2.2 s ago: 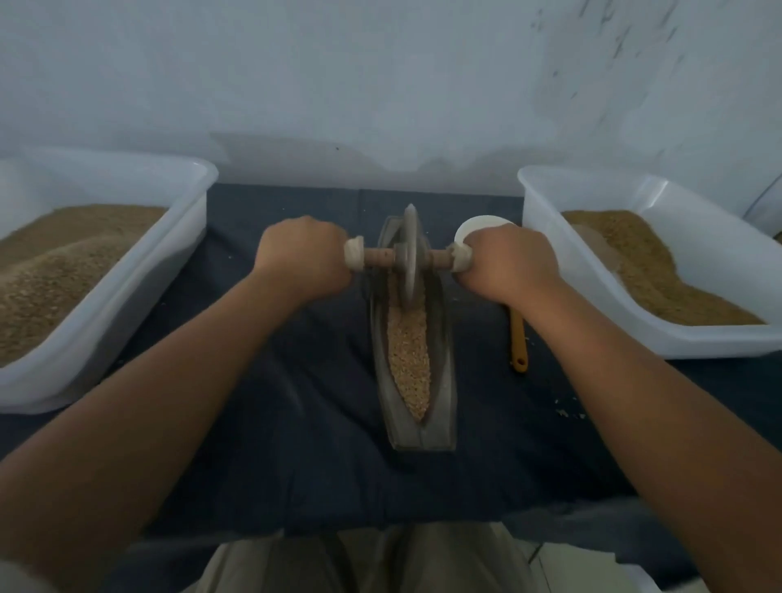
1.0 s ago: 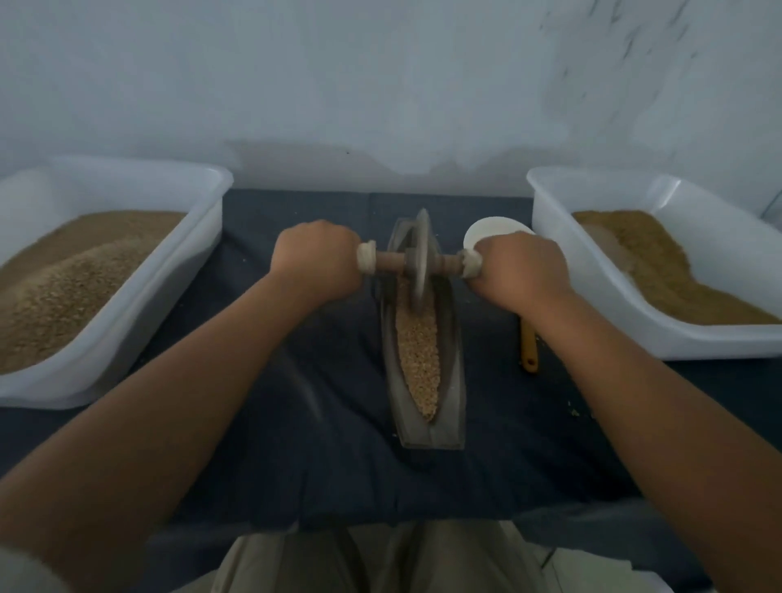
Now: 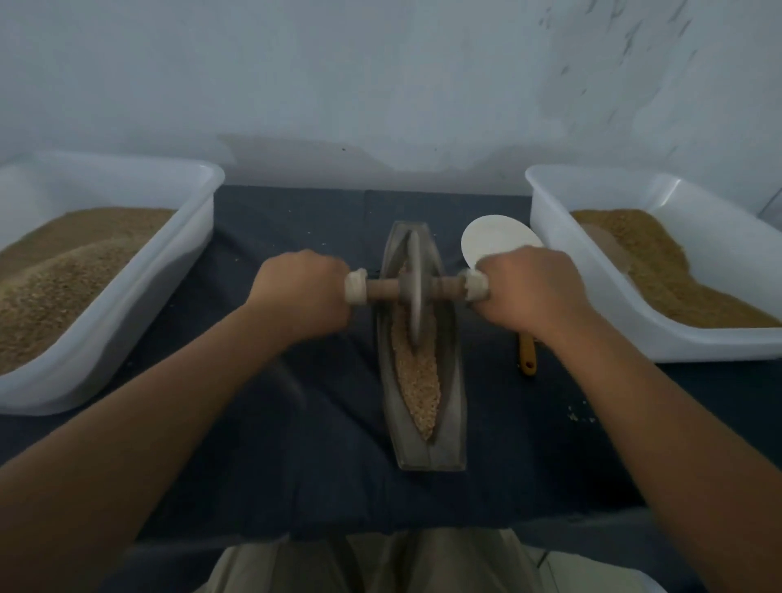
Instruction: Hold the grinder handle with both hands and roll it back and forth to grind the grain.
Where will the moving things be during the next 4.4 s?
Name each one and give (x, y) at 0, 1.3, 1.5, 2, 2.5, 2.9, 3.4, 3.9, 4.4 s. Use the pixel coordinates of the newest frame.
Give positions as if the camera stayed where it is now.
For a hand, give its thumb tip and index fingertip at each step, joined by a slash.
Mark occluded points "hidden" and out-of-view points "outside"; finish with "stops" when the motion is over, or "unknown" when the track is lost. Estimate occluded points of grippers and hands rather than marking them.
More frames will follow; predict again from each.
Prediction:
metal grinding wheel with wooden handles: (417, 287) (418, 251) (424, 312) (421, 283) (415, 255) (420, 280) (430, 309) (431, 340) (423, 329)
left hand: (340, 299)/(326, 300) (356, 254)/(339, 254) (347, 319)/(319, 318) (352, 291)/(331, 294) (353, 264)/(337, 264) (352, 282)/(329, 286) (347, 303)/(326, 302) (335, 347)/(313, 344) (344, 332)/(312, 339)
right hand: (472, 293)/(497, 302) (466, 257)/(483, 271) (483, 323)/(506, 333) (471, 287)/(490, 299) (468, 257)/(481, 271) (466, 282)/(489, 295) (476, 322)/(500, 331) (494, 350)/(520, 354) (485, 334)/(512, 342)

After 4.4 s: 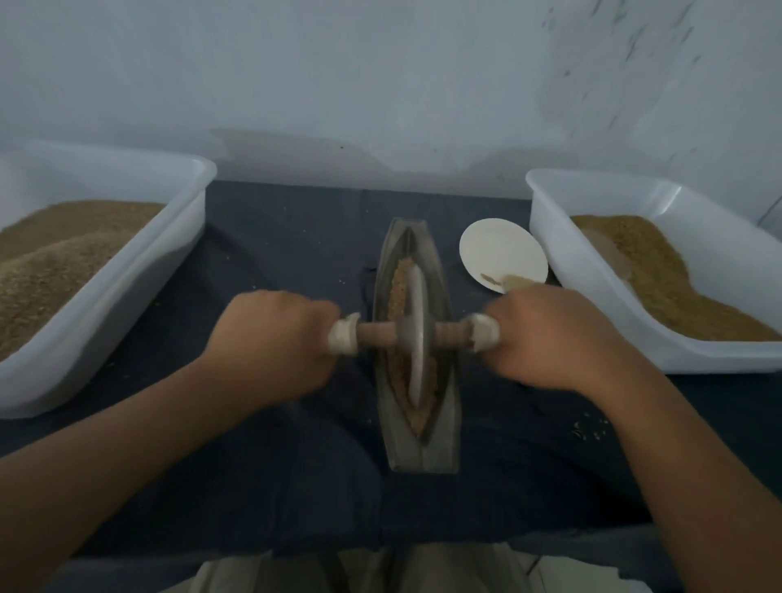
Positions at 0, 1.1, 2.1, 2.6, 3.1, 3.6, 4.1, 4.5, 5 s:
metal grinding wheel with wooden handles: (418, 334) (424, 325) (424, 287) (431, 272) (431, 263) (418, 262) (427, 266) (426, 312) (439, 326)
left hand: (337, 335)/(303, 342) (330, 334)/(313, 330) (343, 297)/(329, 294) (361, 272)/(344, 267) (367, 267)/(347, 262) (357, 273)/(341, 272) (359, 269)/(342, 269) (345, 324)/(322, 323) (340, 334)/(322, 327)
right hand: (483, 340)/(510, 349) (477, 331)/(505, 339) (470, 292)/(489, 307) (469, 282)/(486, 299) (469, 266)/(486, 284) (466, 259)/(484, 271) (466, 269)/(486, 285) (485, 317)/(510, 329) (486, 339)/(509, 348)

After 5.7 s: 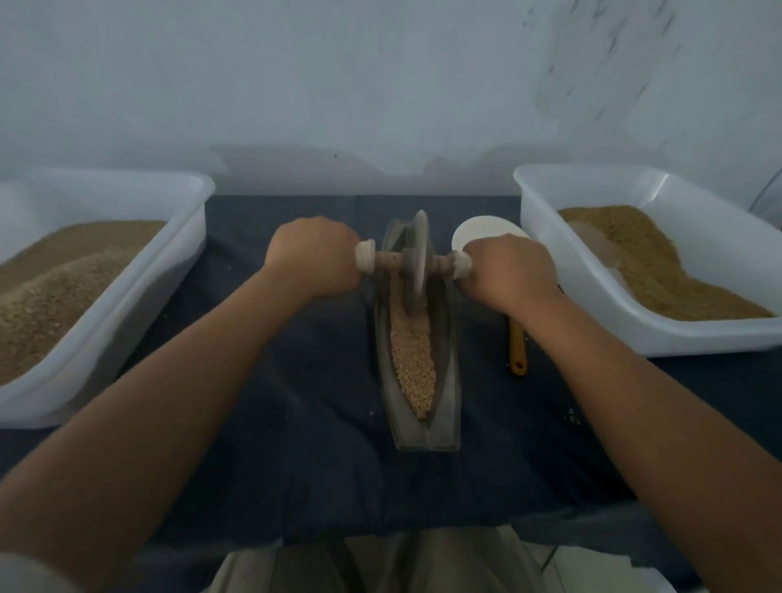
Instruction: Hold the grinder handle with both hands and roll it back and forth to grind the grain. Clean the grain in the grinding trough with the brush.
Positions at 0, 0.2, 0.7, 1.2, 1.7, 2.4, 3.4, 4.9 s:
metal grinding wheel with wooden handles: (418, 262) (421, 292) (417, 283) (424, 276) (406, 325) (376, 282) (353, 258) (372, 262)
orange-handled brush: (517, 335) (517, 335) (517, 335) (517, 335) (517, 335) (518, 299) (435, 249) (444, 311)
left hand: (357, 269)/(339, 269) (344, 307)/(332, 302) (347, 299)/(333, 298) (352, 285)/(340, 283) (344, 331)/(323, 343) (329, 320)/(327, 325) (322, 317)/(311, 319) (330, 319)/(325, 321)
right hand: (456, 259)/(476, 278) (466, 294)/(486, 307) (464, 281)/(484, 293) (464, 282)/(483, 295) (531, 221)/(512, 218) (529, 288)/(499, 291) (430, 229)/(438, 257) (430, 271)/(439, 317)

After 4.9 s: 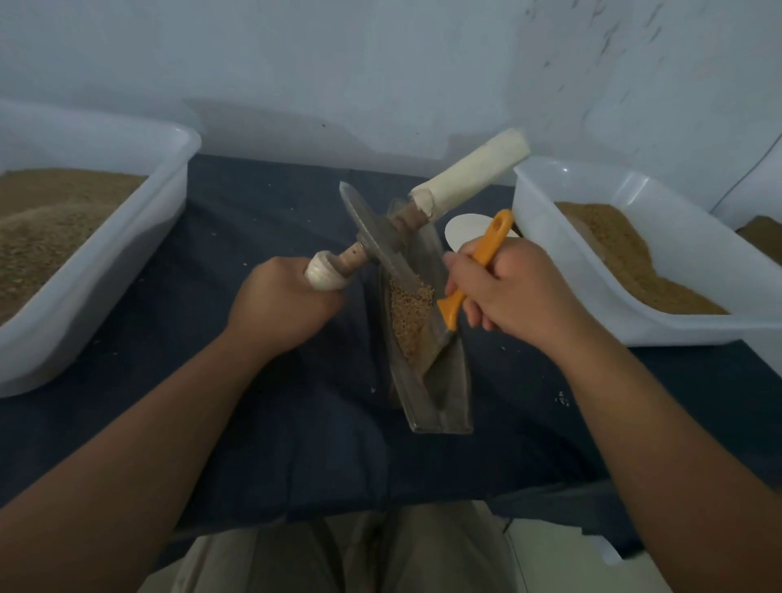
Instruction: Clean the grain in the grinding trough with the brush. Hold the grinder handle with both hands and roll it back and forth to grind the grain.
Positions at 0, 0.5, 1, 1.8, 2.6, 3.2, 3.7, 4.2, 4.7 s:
metal grinding wheel with wooden handles: (379, 237) (380, 240) (380, 240) (400, 273) (420, 287) (414, 291) (415, 315) (408, 255) (414, 236)
orange-handled brush: (459, 291) (478, 283) (504, 288) (591, 352) stops
left hand: (333, 294)/(325, 295) (333, 295)/(328, 293) (333, 292)/(329, 291) (338, 291)/(318, 311) (344, 298)/(328, 297) (338, 310)/(318, 304) (342, 340)/(328, 335) (349, 267)/(332, 272) (364, 243)/(340, 241)
right hand: (447, 249)/(452, 297) (474, 228)/(467, 281) (507, 237)/(490, 281) (499, 280)/(527, 202) (468, 285)/(488, 294) (466, 296)/(486, 301) (482, 320)/(498, 323) (463, 261)/(476, 268) (459, 243)/(468, 253)

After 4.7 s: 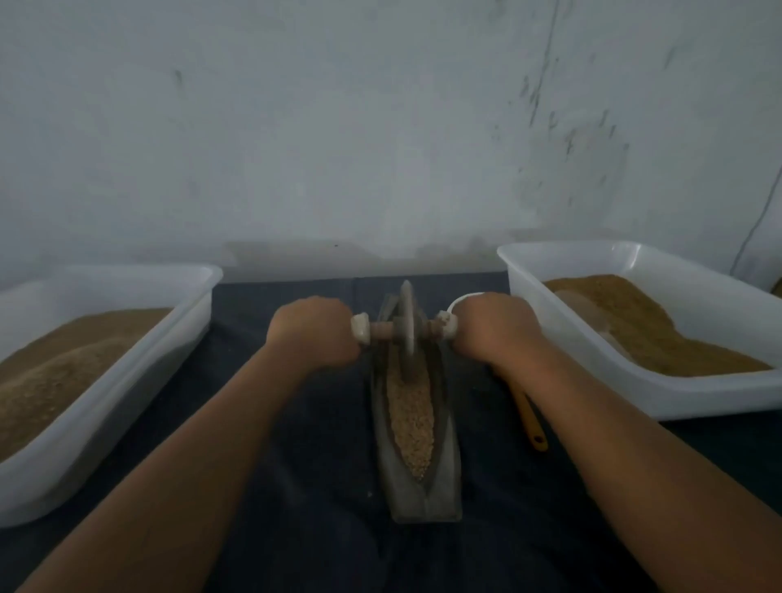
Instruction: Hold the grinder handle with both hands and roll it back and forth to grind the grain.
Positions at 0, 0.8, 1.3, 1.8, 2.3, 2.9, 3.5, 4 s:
metal grinding wheel with wooden handles: (407, 329) (408, 385) (406, 350) (404, 322) (410, 343) (416, 345) (414, 345) (420, 379)
left hand: (360, 342)/(338, 342) (332, 413)/(312, 410) (347, 372)/(327, 370) (363, 339)/(339, 339) (346, 361)/(326, 360) (349, 354)/(332, 350) (349, 360)/(328, 358) (336, 394)/(320, 390)
right hand: (453, 331)/(463, 339) (477, 403)/(493, 405) (456, 351)/(471, 358) (437, 326)/(463, 332) (457, 336)/(476, 350) (463, 357)/(477, 363) (456, 350)/(474, 361) (480, 405)/(498, 407)

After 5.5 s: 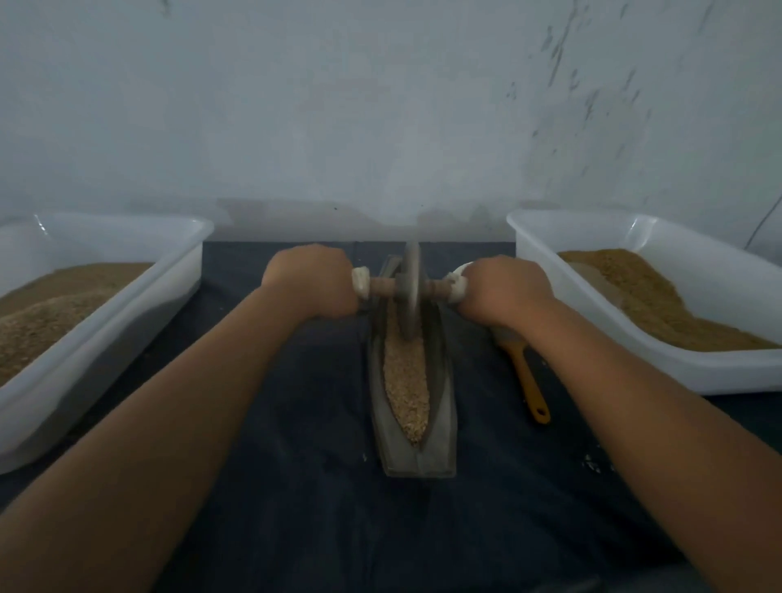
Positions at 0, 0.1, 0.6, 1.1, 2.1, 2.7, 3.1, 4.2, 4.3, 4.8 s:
metal grinding wheel with wooden handles: (412, 287) (409, 292) (402, 288) (415, 318) (409, 350) (408, 354) (400, 297) (404, 296) (399, 302) (406, 291)
left hand: (360, 297)/(333, 293) (354, 305)/(332, 303) (355, 302)/(330, 301) (349, 320)/(325, 317) (325, 372)/(319, 364) (322, 379)/(298, 372) (350, 314)/(327, 315) (348, 309)/(324, 309) (344, 320)/(324, 322) (358, 304)/(328, 301)
right hand: (448, 297)/(465, 305) (452, 301)/(467, 307) (458, 293)/(474, 298) (465, 336)/(484, 344) (487, 380)/(506, 380) (484, 377)/(502, 376) (455, 311)/(472, 310) (463, 306)/(471, 307) (463, 311)/(468, 308) (452, 302)/(468, 305)

